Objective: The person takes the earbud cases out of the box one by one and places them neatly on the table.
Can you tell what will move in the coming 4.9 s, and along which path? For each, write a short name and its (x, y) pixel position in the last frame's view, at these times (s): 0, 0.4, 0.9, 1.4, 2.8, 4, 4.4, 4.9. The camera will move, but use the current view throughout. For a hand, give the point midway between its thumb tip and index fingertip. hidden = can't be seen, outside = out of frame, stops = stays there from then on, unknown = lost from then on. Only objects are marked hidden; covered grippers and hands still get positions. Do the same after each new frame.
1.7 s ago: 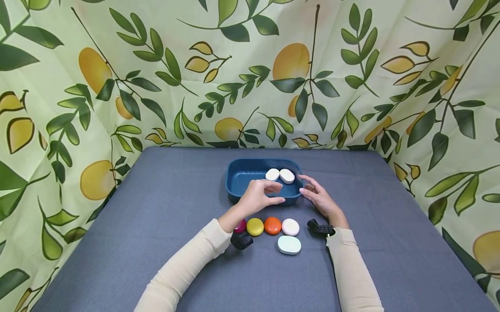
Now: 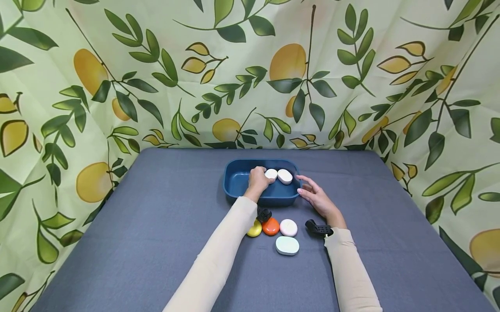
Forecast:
white oval earbud case: (271, 174) (271, 175) (272, 173) (277, 174) (273, 207) (264, 241) stops
left hand: (273, 174) (273, 176) (274, 174) (280, 175) (274, 209) (263, 244) stops

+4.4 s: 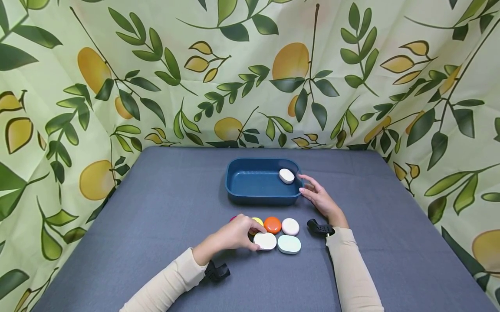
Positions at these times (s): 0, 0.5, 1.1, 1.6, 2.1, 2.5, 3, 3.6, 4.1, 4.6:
left hand: (265, 244) (267, 245) (268, 245) (281, 204) (287, 182) (288, 178) (289, 175) (290, 181) stops

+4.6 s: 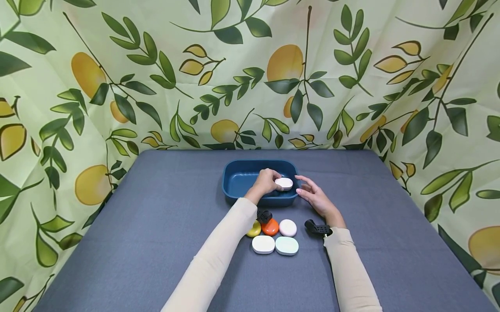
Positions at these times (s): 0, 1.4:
pale pink oval earbud case: (284, 184) (267, 195)
left hand: (285, 184) (268, 198)

